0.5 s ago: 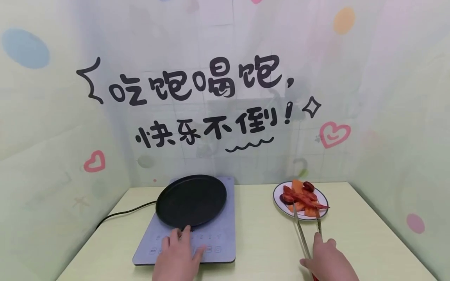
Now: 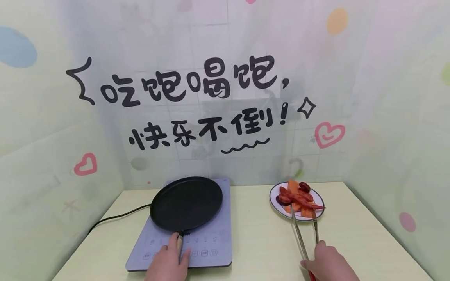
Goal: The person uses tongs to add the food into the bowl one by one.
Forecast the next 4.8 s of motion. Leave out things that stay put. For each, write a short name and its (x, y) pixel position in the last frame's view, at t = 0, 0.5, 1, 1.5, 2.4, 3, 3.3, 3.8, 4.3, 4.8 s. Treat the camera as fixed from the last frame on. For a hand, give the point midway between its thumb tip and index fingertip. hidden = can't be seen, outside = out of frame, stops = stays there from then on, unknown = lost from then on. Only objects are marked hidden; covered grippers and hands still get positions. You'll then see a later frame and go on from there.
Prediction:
metal tongs with red handles: (307, 238) (310, 240) (310, 231) (313, 233) stops
right hand: (303, 261) (305, 253) (303, 230) (305, 233) (308, 228) (302, 231) stops

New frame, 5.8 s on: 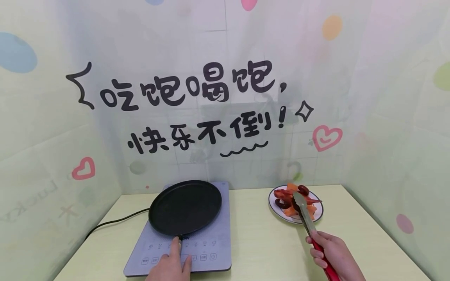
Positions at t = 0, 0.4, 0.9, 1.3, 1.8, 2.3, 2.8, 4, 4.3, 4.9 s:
metal tongs with red handles: (313, 233) (312, 232) (311, 232) (309, 231) (307, 232) (305, 232) (303, 233) (295, 235) (293, 236) (287, 236)
long red piece of meat: (295, 196) (294, 194) (292, 193) (289, 191) (284, 189) (283, 188) (280, 188) (270, 191) (268, 191) (261, 193)
right hand: (302, 233) (301, 233) (300, 233) (297, 234) (294, 234) (293, 234) (291, 234) (285, 238) (283, 238) (278, 241)

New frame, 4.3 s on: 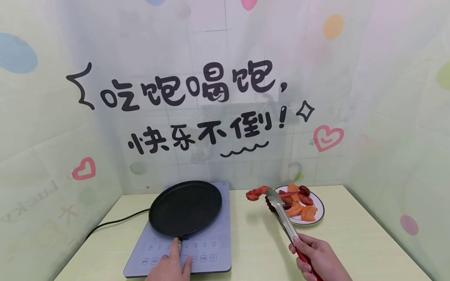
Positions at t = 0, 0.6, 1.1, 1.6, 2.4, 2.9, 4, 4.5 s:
metal tongs with red handles: (293, 237) (288, 237) (284, 238) (281, 240) (276, 241) (264, 243) (246, 246) (237, 249)
long red piece of meat: (268, 192) (261, 194) (257, 195) (253, 197) (247, 199) (233, 202) (213, 208) (203, 214)
right hand: (283, 239) (278, 242) (276, 243) (272, 245) (266, 245) (255, 249) (237, 253) (230, 255)

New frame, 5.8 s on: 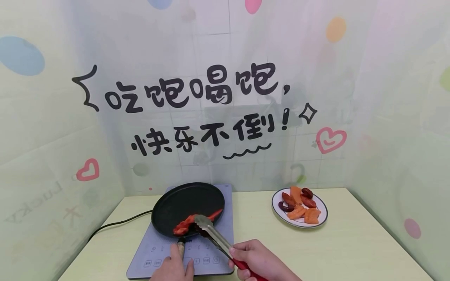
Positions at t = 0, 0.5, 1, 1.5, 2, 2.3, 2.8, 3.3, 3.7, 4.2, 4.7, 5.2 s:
metal tongs with red handles: (229, 250) (228, 248) (236, 243) (246, 238) (252, 231) (258, 224) (294, 203) (318, 197) (325, 203) (329, 211) (327, 217) (327, 219)
right hand: (221, 254) (218, 254) (225, 245) (235, 237) (240, 229) (246, 223) (280, 199) (304, 186) (312, 197) (322, 209) (320, 215) (320, 218)

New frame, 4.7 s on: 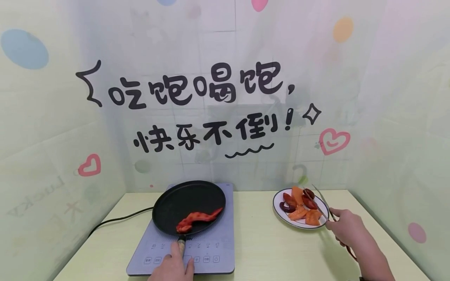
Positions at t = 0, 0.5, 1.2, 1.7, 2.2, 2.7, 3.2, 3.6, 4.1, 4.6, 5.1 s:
metal tongs with red handles: (329, 219) (329, 221) (330, 220) (331, 220) (331, 219) (329, 213) (315, 208) (305, 205) (284, 209) (264, 223) (252, 231)
small dark red oval food piece: (309, 194) (309, 194) (309, 192) (311, 191) (310, 189) (304, 180) (285, 166) (272, 161) (247, 165) (225, 181) (213, 192)
right hand: (322, 217) (321, 220) (323, 219) (323, 218) (323, 217) (319, 210) (302, 201) (293, 199) (274, 205) (253, 217) (242, 227)

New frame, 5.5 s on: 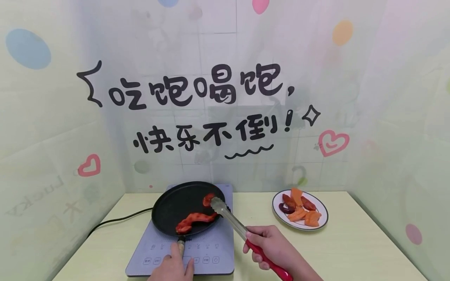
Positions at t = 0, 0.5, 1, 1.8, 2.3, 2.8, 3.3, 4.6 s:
metal tongs with red handles: (247, 237) (247, 239) (248, 237) (259, 228) (275, 218) (302, 214) (309, 220) (302, 230)
right hand: (237, 233) (235, 236) (237, 233) (248, 222) (265, 213) (285, 207) (292, 213) (292, 237)

